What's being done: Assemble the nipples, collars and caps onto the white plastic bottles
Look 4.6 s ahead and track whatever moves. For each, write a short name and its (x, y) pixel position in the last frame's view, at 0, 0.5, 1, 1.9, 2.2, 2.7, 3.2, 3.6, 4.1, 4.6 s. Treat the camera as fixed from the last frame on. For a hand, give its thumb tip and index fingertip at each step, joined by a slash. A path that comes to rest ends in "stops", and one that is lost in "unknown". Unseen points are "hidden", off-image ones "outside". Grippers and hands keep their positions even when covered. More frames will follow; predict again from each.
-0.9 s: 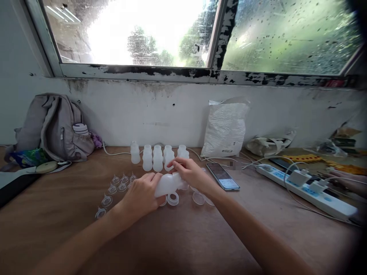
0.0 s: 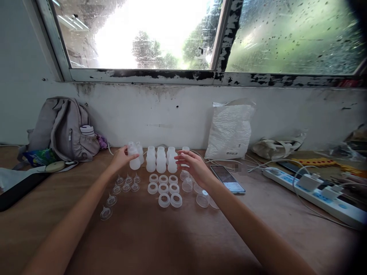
white plastic bottle: (151, 151) (151, 151) (151, 151) (151, 150) (150, 137) (146, 178) (142, 195) (144, 198) stops
clear silicone nipple: (135, 187) (135, 187) (135, 187) (135, 187) (135, 187) (135, 187) (135, 180) (136, 168) (148, 172) (157, 169)
white screw collar ring: (164, 200) (164, 200) (164, 200) (164, 200) (164, 200) (164, 200) (164, 200) (164, 200) (160, 187) (163, 167)
left hand: (139, 155)/(134, 151) (141, 159)/(134, 150) (135, 149)/(128, 140) (133, 170)/(132, 171) (132, 173)/(132, 173) (133, 185)/(133, 181) (132, 178)/(132, 179) (135, 164)/(129, 169) (150, 164)/(143, 172) (158, 162)/(158, 164)
right hand: (181, 153)/(178, 153) (189, 151)/(187, 148) (191, 148)/(188, 146) (150, 144)/(152, 142) (155, 129)/(156, 131) (152, 163)/(152, 167) (142, 181)/(144, 185) (156, 188)/(157, 187) (159, 194)/(163, 193) (162, 175)/(166, 163)

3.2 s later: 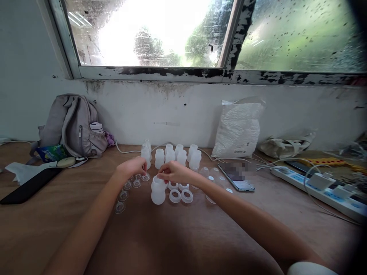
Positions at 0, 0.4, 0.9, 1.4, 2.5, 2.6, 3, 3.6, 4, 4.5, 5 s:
clear silicone nipple: (146, 176) (148, 165) (161, 168) (171, 166) (170, 170) (170, 170) (171, 168) (175, 168) (176, 169) stops
white screw collar ring: (175, 196) (175, 196) (173, 184) (178, 164) (171, 173) (170, 173) (172, 170) (175, 169) (176, 171) stops
left hand: (145, 174)/(145, 175) (151, 160)/(145, 165) (168, 160)/(160, 168) (177, 158)/(174, 161) (178, 165)/(171, 163) (179, 164)/(173, 164) (177, 162)/(176, 164) (179, 172)/(177, 167) (178, 174)/(178, 169) (177, 175)/(180, 170) (181, 172)/(179, 174)
right hand: (158, 177)/(159, 181) (170, 183)/(171, 183) (174, 190)/(177, 189) (182, 170)/(183, 159) (178, 171)/(170, 168) (177, 171)/(170, 169) (180, 167)/(172, 168) (179, 171)/(177, 166) (182, 174)/(179, 168) (185, 176)/(182, 170) (181, 172)/(184, 174)

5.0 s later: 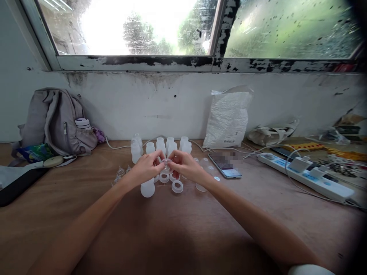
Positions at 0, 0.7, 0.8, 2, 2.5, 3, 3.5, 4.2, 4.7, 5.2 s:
white plastic bottle: (147, 188) (147, 188) (147, 188) (157, 189) (158, 190) (162, 188) (159, 162) (160, 165) stops
clear silicone nipple: (166, 162) (165, 166) (165, 166) (159, 168) (159, 169) (161, 170) (179, 152) (181, 161) stops
white screw collar ring: (166, 163) (165, 168) (165, 167) (159, 172) (160, 173) (161, 174) (173, 154) (176, 162) stops
left hand: (166, 164)/(164, 165) (167, 170)/(165, 166) (167, 169)/(165, 165) (158, 190)/(162, 177) (159, 190)/(157, 177) (161, 199)/(168, 186) (161, 165)/(165, 160) (161, 175)/(159, 163) stops
right hand: (167, 163)/(170, 165) (171, 169)/(169, 165) (171, 168)/(168, 164) (165, 174)/(157, 168) (169, 176)/(159, 178) (163, 177)/(165, 171) (181, 159)/(176, 146) (177, 154)/(179, 169) (183, 162)/(180, 161) (176, 171)/(173, 159)

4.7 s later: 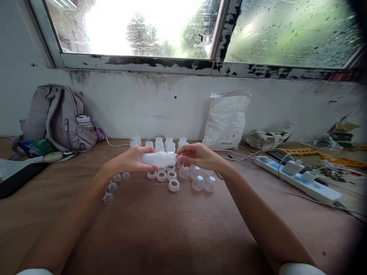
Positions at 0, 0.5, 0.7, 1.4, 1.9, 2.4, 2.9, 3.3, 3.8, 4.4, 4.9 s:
white plastic bottle: (156, 160) (157, 161) (158, 162) (159, 162) (163, 155) (174, 186) (171, 178) (157, 166) (161, 169) (167, 176) (168, 176)
clear silicone nipple: (178, 157) (177, 159) (179, 161) (177, 159) (183, 146) (177, 158) (176, 163) (156, 155) (161, 156) (170, 162) (174, 160)
white screw collar ring: (172, 158) (172, 160) (174, 161) (172, 161) (178, 148) (177, 163) (175, 167) (156, 158) (161, 160) (169, 165) (172, 165)
clear dome cap: (184, 172) (184, 172) (184, 172) (184, 172) (184, 172) (184, 172) (184, 172) (184, 172) (184, 171) (184, 149) (175, 158)
left hand: (157, 170)/(156, 160) (158, 172)/(158, 161) (159, 172)/(159, 161) (159, 171)/(159, 161) (169, 163)/(168, 156) (182, 199)/(184, 193) (180, 188)/(179, 178) (168, 171)/(163, 165) (171, 173)/(166, 170) (175, 180)/(172, 174) (177, 183)/(175, 176)
right hand: (180, 159)/(177, 159) (173, 168)/(170, 157) (173, 160)/(171, 160) (173, 168)/(170, 158) (178, 147)/(174, 150) (165, 167)/(166, 163) (165, 170)/(164, 168) (169, 164)/(169, 157) (183, 174)/(184, 166) (183, 151)/(180, 144) (180, 161)/(174, 155)

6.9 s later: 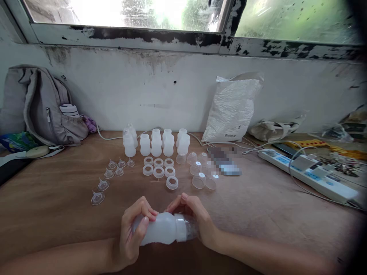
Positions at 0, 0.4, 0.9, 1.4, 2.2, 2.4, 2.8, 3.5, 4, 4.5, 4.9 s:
white plastic bottle: (157, 229) (147, 198) (145, 108) (141, 135) stops
clear silicone nipple: (191, 228) (172, 193) (156, 100) (142, 123) (140, 126) stops
white screw collar ring: (181, 228) (164, 193) (152, 103) (142, 127) (140, 130) stops
clear dome cap: (193, 228) (173, 193) (156, 100) (142, 123) stops
white screw collar ring: (172, 183) (172, 183) (172, 183) (172, 183) (172, 183) (172, 183) (170, 183) (167, 185) (165, 185) (165, 181) (163, 181)
clear silicone nipple: (97, 198) (97, 198) (97, 198) (97, 198) (97, 198) (97, 198) (97, 198) (123, 190) (160, 185) (164, 183) (163, 186)
left hand: (148, 215)/(152, 223) (144, 183)/(147, 184) (139, 175)/(141, 182) (139, 174)/(140, 181) (142, 176)/(144, 183) (151, 201)/(155, 205) (133, 213)/(142, 214) (119, 200)/(123, 197) (167, 193)/(165, 180) (162, 193)/(163, 175) (164, 190)/(160, 186)
right hand: (184, 191)/(169, 213) (165, 209)/(157, 186) (147, 102)/(153, 94) (138, 131)/(140, 123) (135, 129)/(139, 120) (140, 128)/(138, 129) (168, 192)/(162, 193) (167, 195)/(169, 193) (168, 198)/(166, 182) (168, 195)/(167, 180) (171, 188)/(170, 195)

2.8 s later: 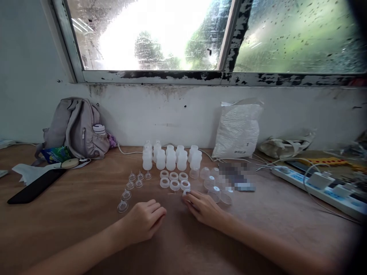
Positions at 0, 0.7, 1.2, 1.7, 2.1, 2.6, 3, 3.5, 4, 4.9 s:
white screw collar ring: (187, 196) (184, 198) (184, 197) (183, 194) (181, 194) (182, 198) (185, 199) (183, 200) (184, 201) (184, 205)
clear silicone nipple: (123, 205) (148, 198) (179, 196) (183, 194) (182, 197) (183, 201) (186, 201) (184, 202) (185, 203) (186, 207)
left hand: (163, 216)/(170, 218) (150, 204)/(152, 202) (189, 202)/(185, 190) (184, 201)/(183, 185) (186, 198)/(181, 196) (188, 203)/(183, 197) (188, 201)/(187, 197) (186, 202)/(183, 201) (187, 204)/(185, 203) (188, 204)/(187, 204)
right hand: (189, 201)/(183, 202) (188, 204)/(189, 203) (190, 206)/(187, 191) (189, 204)/(188, 190) (193, 197)/(191, 205) (187, 208)/(184, 197) (190, 202)/(185, 195) (189, 201)/(188, 200) (191, 205)/(189, 202) (190, 204)/(189, 205)

